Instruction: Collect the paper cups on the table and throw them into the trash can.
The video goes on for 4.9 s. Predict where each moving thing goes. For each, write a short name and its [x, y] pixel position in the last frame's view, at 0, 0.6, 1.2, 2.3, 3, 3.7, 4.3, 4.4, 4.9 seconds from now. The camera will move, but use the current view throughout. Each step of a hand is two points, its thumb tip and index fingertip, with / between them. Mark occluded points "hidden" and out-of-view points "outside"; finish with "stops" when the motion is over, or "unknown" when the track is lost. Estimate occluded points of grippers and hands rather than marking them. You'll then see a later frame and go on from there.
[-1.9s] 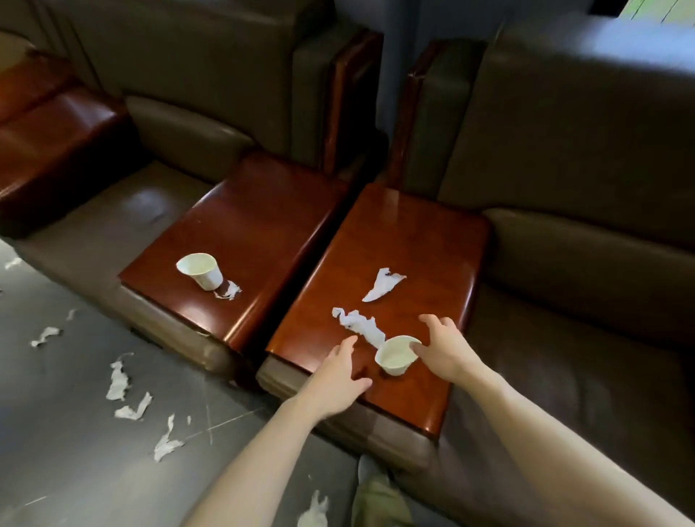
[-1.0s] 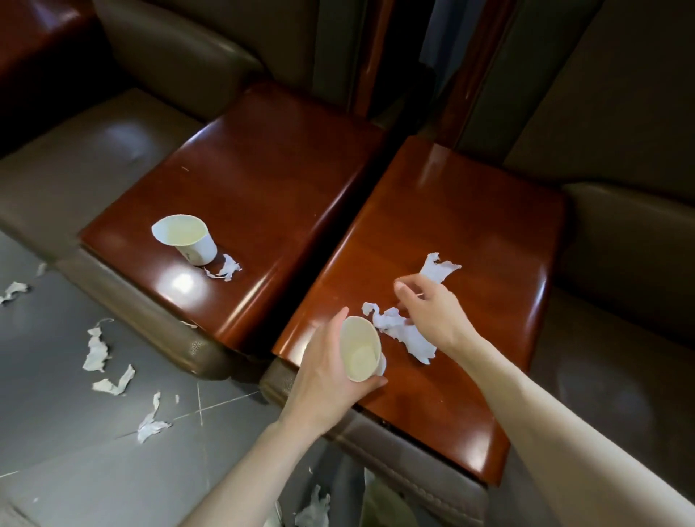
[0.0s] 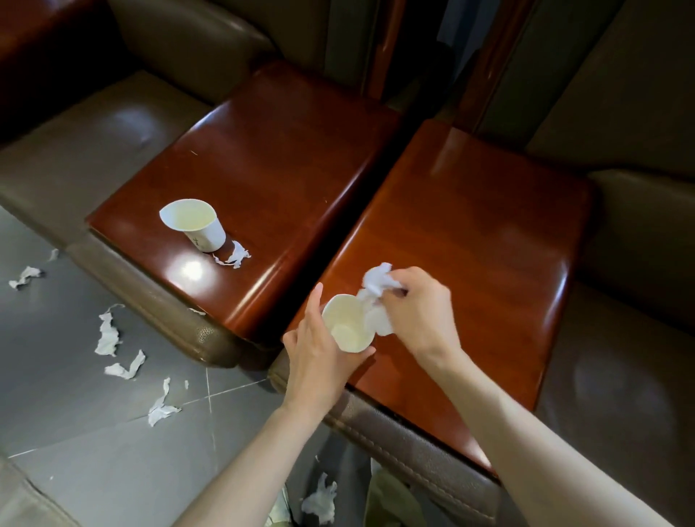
round white paper cup: [347, 324] [298, 306] [104, 275] [98, 274] [106, 308] [108, 290] [107, 313] [108, 313] [111, 288]
bunch of torn white tissue: [377, 293] [294, 297] [115, 279] [98, 276] [108, 310] [109, 292] [108, 315] [109, 315] [112, 290]
left hand: [376, 345]/[319, 281] [341, 313]/[270, 268] [143, 281]/[116, 262] [136, 285]/[71, 248] [149, 316]/[79, 283] [152, 300]/[81, 265] [150, 321]/[77, 291] [151, 320]/[77, 290] [153, 297]/[88, 262]
right hand: [392, 283]/[377, 290] [303, 284]/[293, 308] [214, 253]/[237, 237] [175, 206]/[181, 199] [217, 280]/[213, 284] [179, 212]/[179, 195] [188, 312]/[185, 307] [193, 310]/[191, 313] [175, 192]/[175, 195]

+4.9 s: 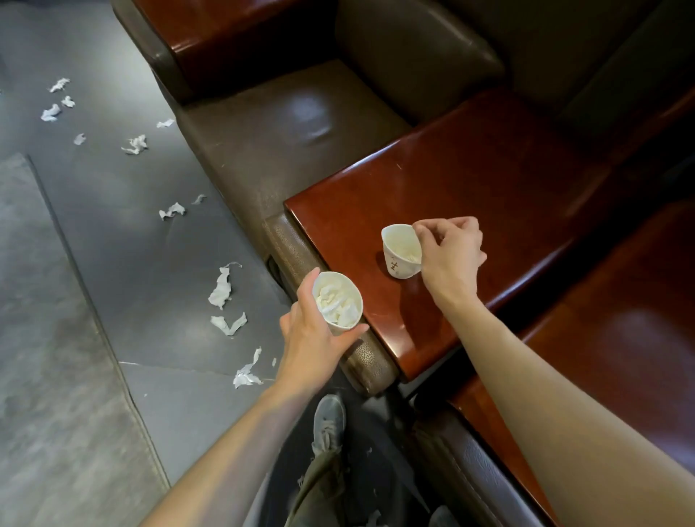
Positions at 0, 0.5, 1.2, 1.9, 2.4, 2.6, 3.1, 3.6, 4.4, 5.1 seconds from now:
round white paper cup: [337, 302] [335, 254] hidden hidden hidden hidden hidden hidden hidden hidden
squashed white paper cup: [402, 251] [405, 231] hidden hidden hidden hidden hidden hidden hidden hidden
bunch of torn white tissue: [337, 304] [334, 254] hidden hidden hidden hidden hidden hidden hidden hidden
left hand: [367, 323]/[320, 267] [357, 280]/[326, 219] unknown
right hand: [422, 224]/[414, 224] [397, 229]/[420, 199] unknown

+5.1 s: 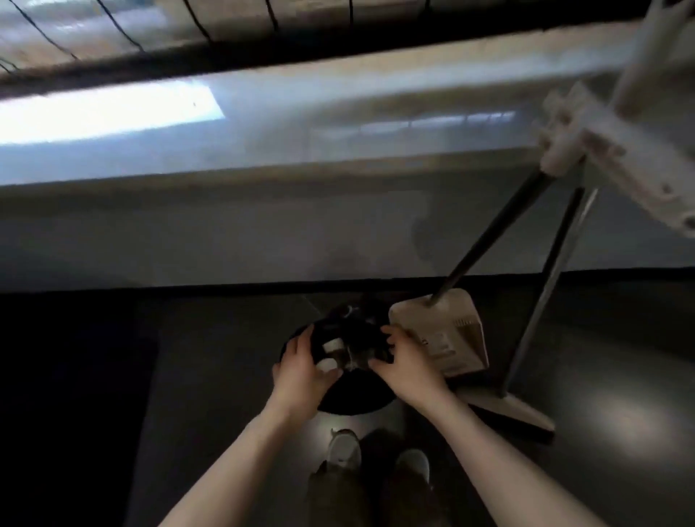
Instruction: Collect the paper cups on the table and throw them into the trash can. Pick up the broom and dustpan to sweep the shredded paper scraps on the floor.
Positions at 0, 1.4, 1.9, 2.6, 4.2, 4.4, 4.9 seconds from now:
broom with metal handle: [548, 288] [524, 181] [563, 329] outside outside outside outside
long-handled beige dustpan: [440, 331] [450, 341] [447, 337] [485, 387] [659, 510] outside outside
left hand: [340, 363]/[310, 319] outside [636, 189]/[688, 149] outside unknown
right hand: [368, 355]/[381, 324] outside outside unknown

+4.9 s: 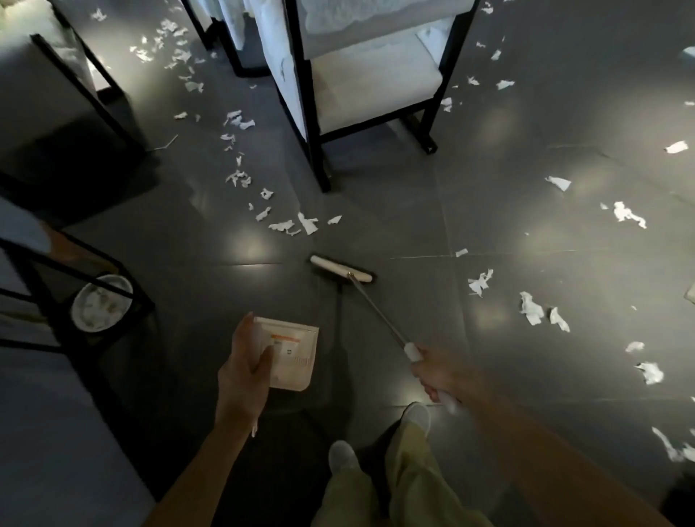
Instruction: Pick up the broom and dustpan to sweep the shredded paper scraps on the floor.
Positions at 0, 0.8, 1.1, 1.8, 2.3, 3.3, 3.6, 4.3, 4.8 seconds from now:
broom with metal handle: [382, 315] [591, 221] [678, 147] outside outside outside outside outside outside
long-handled beige dustpan: [285, 352] [546, 248] [606, 187] [682, 38] outside outside outside outside outside
left hand: [276, 343]/[251, 310] [508, 202]/[510, 157] [599, 122]/[603, 80] outside outside outside outside outside outside
right hand: [416, 366]/[409, 348] [593, 285]/[587, 278] [682, 205]/[672, 199] outside outside outside outside outside outside

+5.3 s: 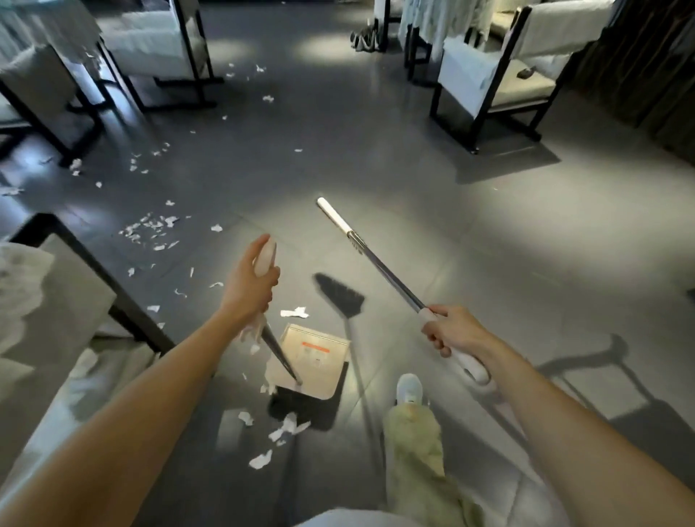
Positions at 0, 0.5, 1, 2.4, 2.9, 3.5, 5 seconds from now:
broom with metal handle: [391, 278] [370, 114] [334, 58] outside outside outside outside
long-handled beige dustpan: [308, 361] [345, 167] [317, 88] [287, 7] outside outside outside
left hand: [274, 266]/[268, 233] [294, 121]/[285, 104] [297, 51]/[290, 38] outside outside outside outside
right hand: [427, 332]/[417, 315] [396, 139]/[392, 135] [351, 73]/[349, 75] [311, 4]/[310, 6] outside outside outside

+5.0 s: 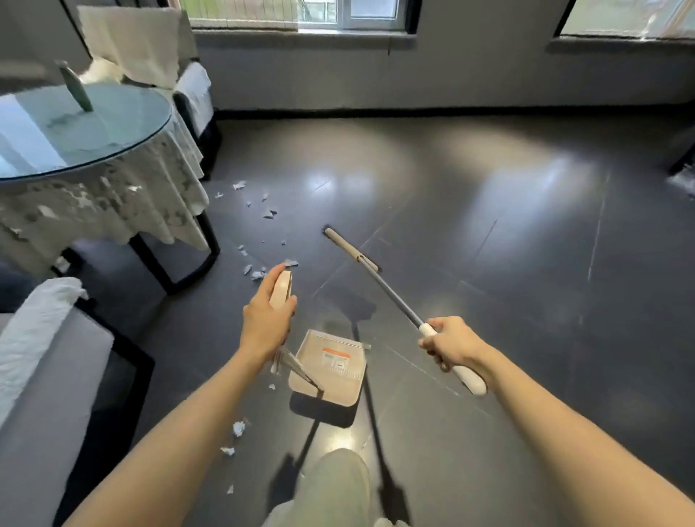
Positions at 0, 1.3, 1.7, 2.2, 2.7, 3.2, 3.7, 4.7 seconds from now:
broom with metal handle: [395, 298] [320, 89] [295, 77] [272, 77] [264, 89] [245, 76] [191, 65] [175, 86]
long-handled beige dustpan: [328, 367] [314, 102] [302, 90] [291, 79] [287, 77] [275, 67] [221, 57] [185, 63]
left hand: [291, 296]/[286, 262] [293, 86]/[283, 75] [282, 81]/[273, 73] [285, 81]/[273, 74] [282, 83]/[273, 71] [269, 72]/[260, 63] [216, 60]/[205, 52] [181, 65]/[168, 61]
right hand: [425, 343]/[426, 342] [338, 96]/[337, 100] [312, 81]/[311, 83] [285, 78]/[286, 77] [274, 86]/[274, 89] [255, 73]/[255, 77] [201, 67]/[203, 66] [186, 83]/[187, 85]

